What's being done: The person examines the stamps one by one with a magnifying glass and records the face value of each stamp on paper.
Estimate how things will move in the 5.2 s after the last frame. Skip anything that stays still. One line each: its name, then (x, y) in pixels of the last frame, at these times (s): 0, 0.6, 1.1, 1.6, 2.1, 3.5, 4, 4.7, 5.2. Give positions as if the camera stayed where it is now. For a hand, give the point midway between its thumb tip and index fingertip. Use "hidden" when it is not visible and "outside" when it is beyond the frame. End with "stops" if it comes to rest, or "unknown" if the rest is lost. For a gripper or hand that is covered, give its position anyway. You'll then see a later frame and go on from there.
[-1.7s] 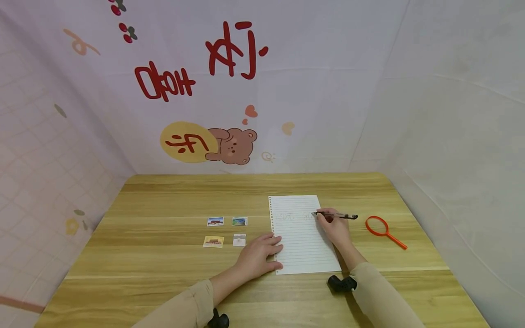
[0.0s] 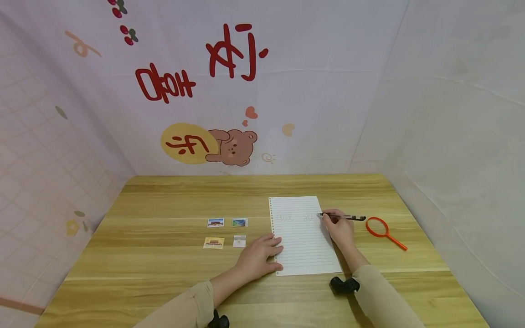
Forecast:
black pen: (342, 216) (342, 217) (340, 217) (342, 217) (343, 217) (341, 219) (343, 222) (339, 236) (344, 238)
right hand: (324, 215) (325, 216) (322, 217) (324, 218) (325, 219) (322, 220) (325, 214) (330, 222) (338, 220)

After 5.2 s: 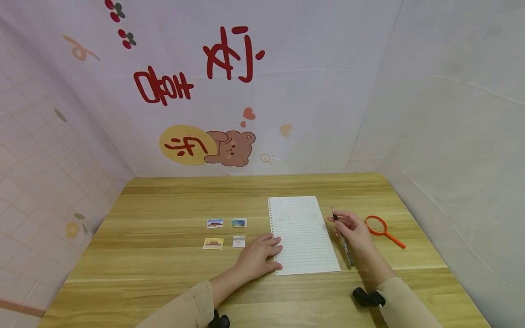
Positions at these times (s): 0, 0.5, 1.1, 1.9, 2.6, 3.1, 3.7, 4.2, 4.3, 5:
black pen: (342, 237) (354, 237) (357, 240) stops
left hand: (283, 258) (283, 259) (283, 255) (270, 247) (255, 240) (229, 229) (210, 221) stops
right hand: (336, 219) (346, 221) (350, 224) (349, 227) (353, 224) (380, 223) (396, 227) (392, 231) (392, 232) (392, 237)

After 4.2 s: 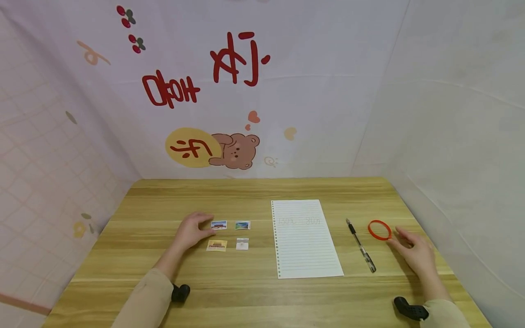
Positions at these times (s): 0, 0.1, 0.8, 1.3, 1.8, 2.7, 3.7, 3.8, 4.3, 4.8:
red magnifying glass: (389, 237) (389, 237) (390, 238) (385, 228) (344, 223) (264, 225) (229, 223) stops
right hand: (397, 236) (397, 236) (396, 241) (390, 232) (347, 227) (265, 228) (230, 225) stops

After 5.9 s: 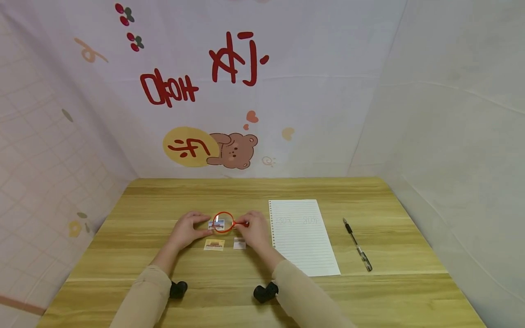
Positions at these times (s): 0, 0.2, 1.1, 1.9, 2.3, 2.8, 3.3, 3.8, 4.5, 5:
red magnifying glass: (234, 222) (237, 222) (289, 217) (367, 219) (383, 228) (383, 235) stops
right hand: (235, 226) (238, 226) (291, 219) (369, 224) (388, 232) (389, 239) (388, 236) (364, 234) (353, 232) (351, 231)

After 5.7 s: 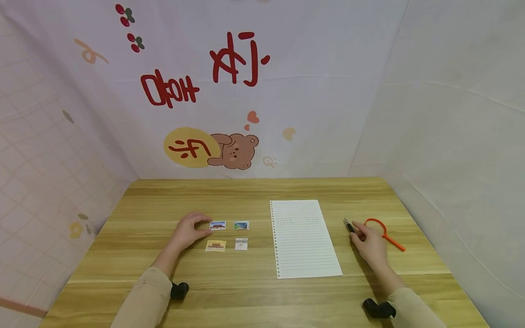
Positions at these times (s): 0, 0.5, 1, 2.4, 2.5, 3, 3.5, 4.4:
black pen: (358, 244) (355, 241) (342, 241) (323, 228) (320, 228) (313, 225) (309, 228) (303, 227)
left hand: (211, 227) (211, 227) (211, 227) (261, 240) (268, 245) (281, 255) stops
right hand: (354, 229) (349, 225) (340, 223) (305, 225) (302, 225) (295, 226) (290, 229) (286, 230)

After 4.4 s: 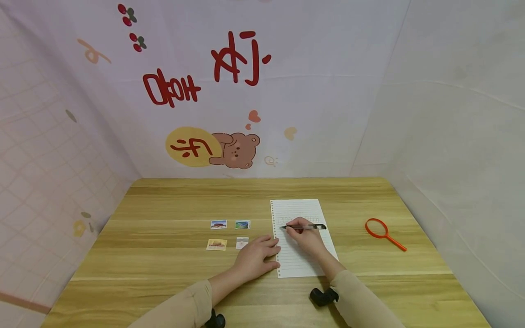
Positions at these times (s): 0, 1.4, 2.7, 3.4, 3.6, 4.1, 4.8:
black pen: (304, 227) (307, 227) (306, 226) (308, 222) stops

